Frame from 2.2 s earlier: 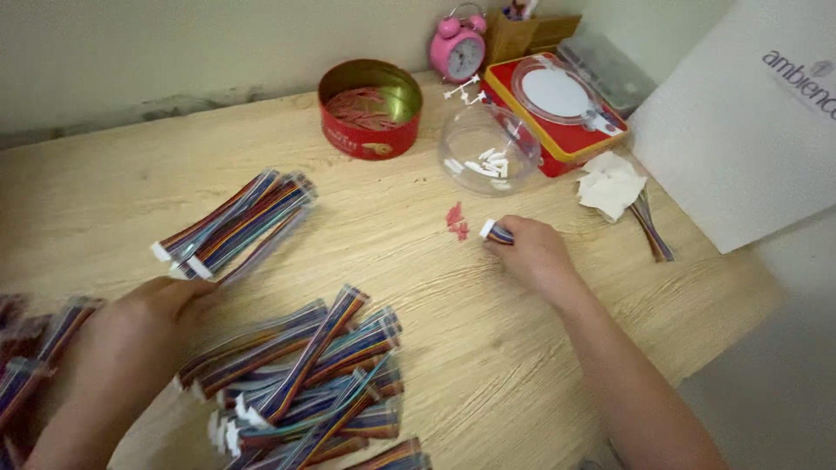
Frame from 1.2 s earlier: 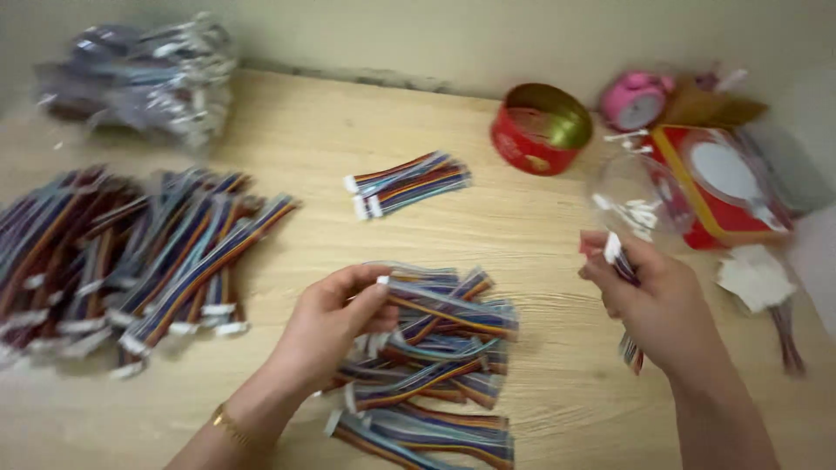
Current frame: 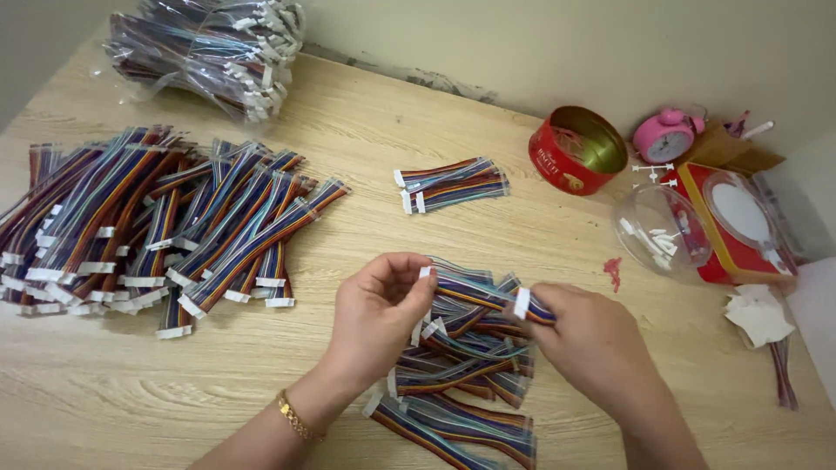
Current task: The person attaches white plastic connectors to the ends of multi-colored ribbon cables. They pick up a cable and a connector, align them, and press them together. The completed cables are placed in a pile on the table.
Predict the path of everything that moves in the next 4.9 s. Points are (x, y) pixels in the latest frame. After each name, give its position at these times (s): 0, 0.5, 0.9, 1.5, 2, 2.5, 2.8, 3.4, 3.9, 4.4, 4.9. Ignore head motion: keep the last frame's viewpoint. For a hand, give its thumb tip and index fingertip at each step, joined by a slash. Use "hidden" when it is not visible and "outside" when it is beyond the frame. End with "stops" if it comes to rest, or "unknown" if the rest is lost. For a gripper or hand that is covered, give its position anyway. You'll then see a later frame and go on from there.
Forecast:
multi-colored ribbon cable with white connector: (541, 311) (554, 326) (463, 321) (477, 329) (462, 336) (476, 333) (466, 341) (468, 338) (480, 336) (497, 329) (492, 326)
multi-colored ribbon cable with white connector: (490, 295) (502, 293) (530, 301) (551, 310) (540, 314) (538, 307) (540, 319) (538, 312) stops
left hand: (429, 276)/(432, 268) (435, 276)/(437, 269) (440, 289)/(442, 280) (445, 298)/(452, 287) (442, 305)/(439, 277) (444, 306)/(435, 277) (441, 303)/(426, 278) (444, 304)/(429, 277) (444, 309)/(430, 282) (442, 297)/(437, 274) (445, 301)/(451, 292)
right hand: (513, 312)/(527, 303) (536, 336)/(538, 287) (467, 332)/(451, 269) (488, 339)/(466, 282) (473, 335)/(454, 289) (474, 344)/(454, 290) (473, 352)/(449, 295) (476, 346)/(451, 289) (472, 347)/(454, 291) (475, 345)/(462, 290) (475, 342)/(468, 289)

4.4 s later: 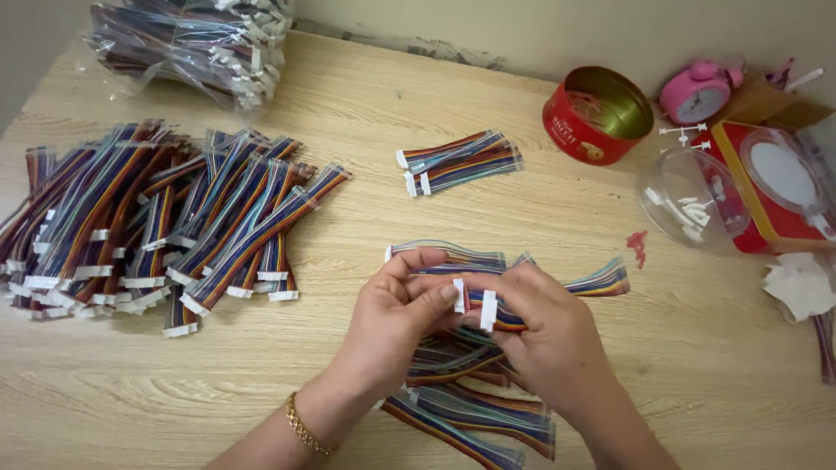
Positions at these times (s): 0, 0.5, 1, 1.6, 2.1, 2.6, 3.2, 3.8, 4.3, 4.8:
multi-colored ribbon cable with white connector: (508, 316) (502, 313) (501, 309) (518, 297) (486, 286) (480, 287) (684, 275) (671, 252) (677, 247) (656, 250)
multi-colored ribbon cable with white connector: (549, 290) (555, 291) (554, 289) (539, 276) (558, 303) (551, 307) (525, 356) stops
multi-colored ribbon cable with white connector: hidden hidden hidden hidden hidden hidden (515, 173) (498, 168) (491, 190) (492, 258)
small red plastic clip: (466, 296) (466, 295) (467, 295) (451, 281) (461, 289) hidden hidden hidden hidden hidden
left hand: (448, 285)/(442, 259) (452, 287)/(458, 277) (453, 288)/(461, 277) (440, 275)/(452, 271) (452, 291)/(461, 281) (455, 291)/(462, 282) (454, 209)/(447, 189) (443, 175)/(445, 169) (400, 202)/(411, 200) (411, 255)/(421, 249)
right hand: (485, 333)/(468, 276) (485, 330)/(474, 275) (489, 324)/(465, 270) (506, 318)/(511, 301) (479, 302)/(504, 306) (474, 302)/(499, 310) (653, 283)/(674, 280) (644, 256)/(668, 260) (662, 252)/(670, 254) (635, 256)/(655, 259)

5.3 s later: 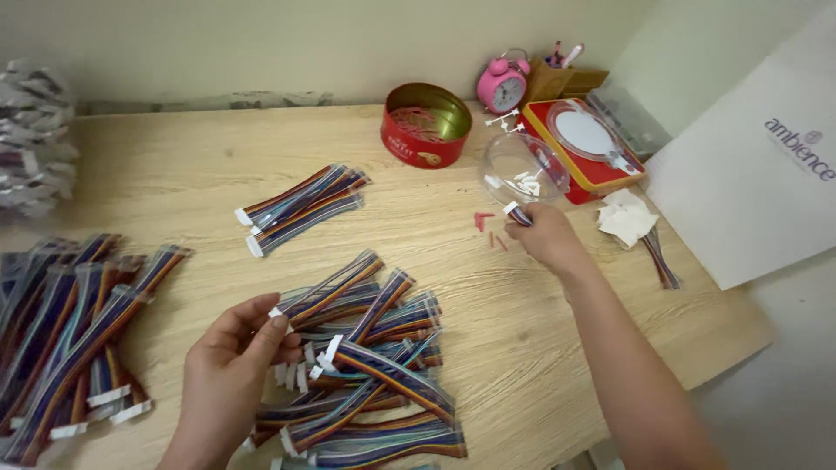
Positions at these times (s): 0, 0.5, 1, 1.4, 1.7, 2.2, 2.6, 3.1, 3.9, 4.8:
multi-colored ribbon cable with white connector: (521, 217) (498, 250) (408, 314) (389, 289) (352, 331) (312, 333) (316, 341) (316, 343) (349, 299) (442, 247)
multi-colored ribbon cable with white connector: (329, 289) (334, 277) (338, 270) (322, 271) (310, 267) (303, 276) (311, 280) (307, 281) (316, 274) (347, 277)
small red plastic clip: hidden (467, 250) (363, 333) hidden hidden hidden hidden hidden hidden hidden
left hand: (277, 322)/(278, 302) (282, 309)/(284, 291) (275, 308)/(280, 290) (270, 303)/(273, 289) (260, 301)/(261, 288) (261, 303)/(263, 288) (269, 303)/(272, 287) (263, 304)/(265, 290) (254, 305)/(258, 291) (274, 315)/(281, 293)
right hand: (507, 227)/(514, 225) (466, 264)/(462, 236) (377, 335)/(367, 312) (363, 308)/(358, 301) (338, 348)/(332, 333) (309, 356)/(313, 338) (313, 376)/(312, 344) (301, 375)/(318, 350) (315, 317)/(314, 317) (420, 243)/(421, 233)

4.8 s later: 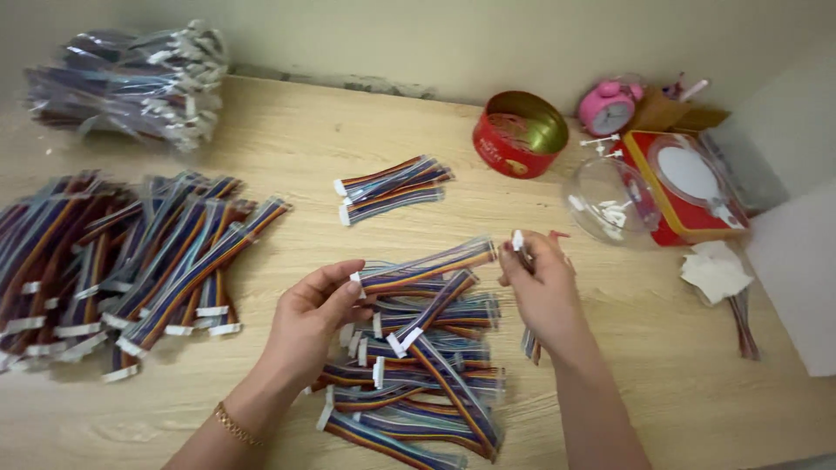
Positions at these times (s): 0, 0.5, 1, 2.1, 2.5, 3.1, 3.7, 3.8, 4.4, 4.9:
multi-colored ribbon cable with white connector: (525, 260) (527, 303) (495, 299) (419, 310) (390, 328) (400, 322) (391, 323) (398, 319) (415, 311) (422, 300)
multi-colored ribbon cable with white connector: (426, 266) (429, 285) (443, 263) (435, 290) (439, 291) (423, 287) (433, 291) (433, 290) (440, 288) (440, 292)
small red plastic clip: hidden hidden (452, 283) (383, 303) hidden hidden hidden hidden (383, 303) (380, 298)
left hand: (355, 285)/(364, 267) (361, 283)/(366, 272) (365, 282)/(372, 267) (370, 298)/(373, 278) (372, 306)/(358, 278) (367, 303)/(354, 277) (370, 301)/(361, 282) (371, 302)/(364, 280) (374, 300)/(389, 293) (370, 291)/(382, 293)
right hand: (504, 251)/(506, 241) (491, 295)/(496, 281) (461, 298)/(459, 277) (391, 329)/(381, 288) (386, 332)/(365, 292) (393, 334)/(370, 288) (388, 335)/(371, 290) (390, 335)/(373, 287) (387, 326)/(379, 284) (395, 328)/(408, 272)

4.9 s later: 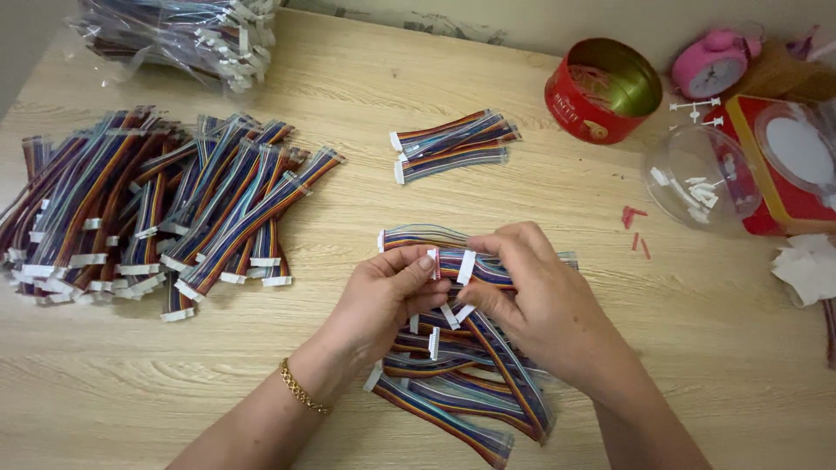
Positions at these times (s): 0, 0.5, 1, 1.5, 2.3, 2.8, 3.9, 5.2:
multi-colored ribbon cable with white connector: (491, 272) (462, 273) (460, 265) (643, 257) (649, 231) (667, 225) (600, 239) (520, 295)
multi-colored ribbon cable with white connector: (507, 264) (527, 282) (522, 281) (505, 280) (505, 280) (505, 280) (505, 280) hidden
multi-colored ribbon cable with white connector: (453, 161) (453, 161) (453, 161) (453, 161) (450, 206) (461, 227) (490, 235) (504, 243)
left hand: (428, 256)/(439, 259) (435, 273)/(448, 267) (436, 267)/(449, 265) (407, 221)/(401, 202) (400, 202)/(386, 184) (402, 241)/(396, 205) (413, 244)/(422, 230) (420, 243)/(429, 241)
right hand: (459, 299)/(477, 239) (457, 277)/(483, 283) (459, 271)/(474, 277) (612, 267)/(619, 259) (627, 238)/(646, 243) (642, 218)/(648, 237) (566, 229)/(562, 222) (477, 298)/(476, 254)

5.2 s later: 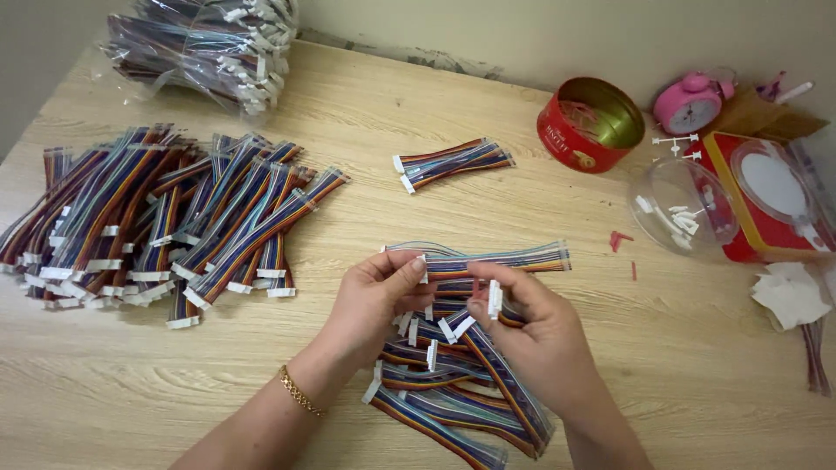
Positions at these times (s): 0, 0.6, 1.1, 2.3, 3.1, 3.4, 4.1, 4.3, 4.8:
multi-colored ribbon cable with white connector: (511, 309) (459, 297) (458, 310) (475, 309) (474, 311) (460, 313) (464, 309) (462, 314) (473, 310)
multi-colored ribbon cable with white connector: (496, 262) (504, 273) (507, 282) (526, 286) (534, 284) (531, 286) (520, 288) stops
small red plastic clip: (475, 286) hidden hidden (444, 289) (446, 285) hidden hidden hidden hidden
left hand: (417, 260)/(426, 259) (428, 276)/(427, 251) (426, 282)/(429, 260) (435, 285)/(442, 266) (435, 285)/(438, 261) (432, 285)/(433, 257) (431, 285)/(425, 259) (432, 291)/(424, 263) (433, 286)/(424, 255)
right hand: (470, 312)/(470, 270) (468, 311)/(434, 258) (448, 321)/(435, 267) (464, 328)/(447, 270) (458, 327)/(454, 271) (457, 335)/(438, 276) (451, 328)/(438, 273) (449, 331)/(434, 276) (451, 324)/(445, 277)

